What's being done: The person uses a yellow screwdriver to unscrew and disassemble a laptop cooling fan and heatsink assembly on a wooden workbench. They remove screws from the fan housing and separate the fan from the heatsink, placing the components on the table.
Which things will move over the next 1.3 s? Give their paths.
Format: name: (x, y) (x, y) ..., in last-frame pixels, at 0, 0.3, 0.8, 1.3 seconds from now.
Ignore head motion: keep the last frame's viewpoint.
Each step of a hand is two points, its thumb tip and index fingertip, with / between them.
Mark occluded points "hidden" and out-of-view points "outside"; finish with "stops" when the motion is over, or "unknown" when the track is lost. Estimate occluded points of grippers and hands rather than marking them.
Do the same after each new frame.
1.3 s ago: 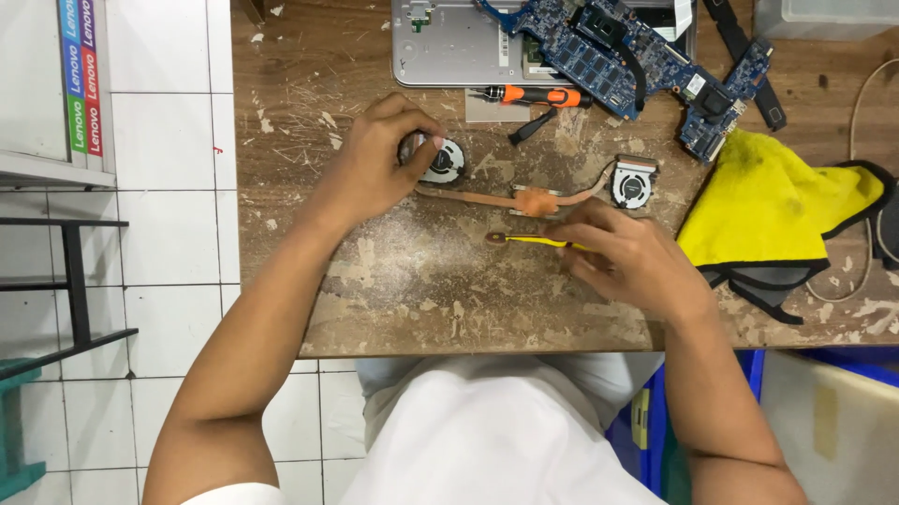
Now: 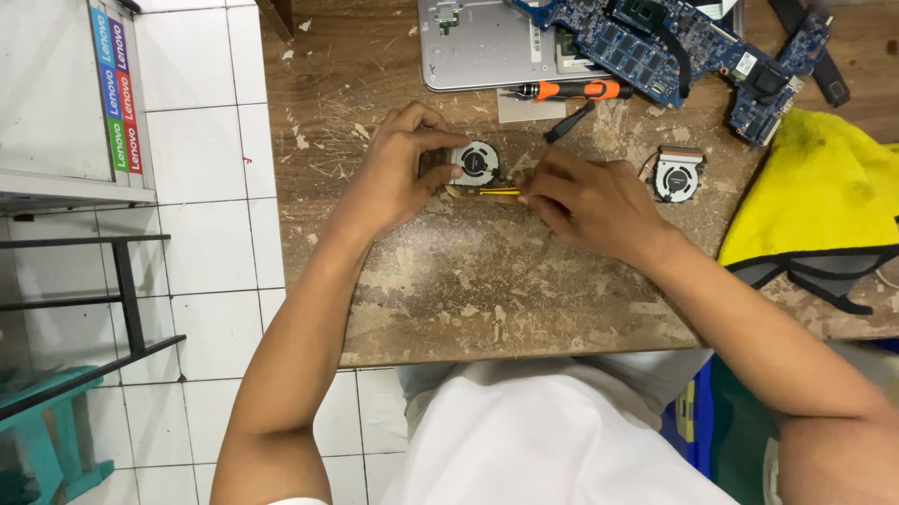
yellow-handled brush tool: (511, 192) (487, 192) (511, 194) (532, 197)
right hand: (527, 199)/(537, 201) (502, 197)/(514, 203) (528, 200)/(533, 202) (547, 198)/(552, 202)

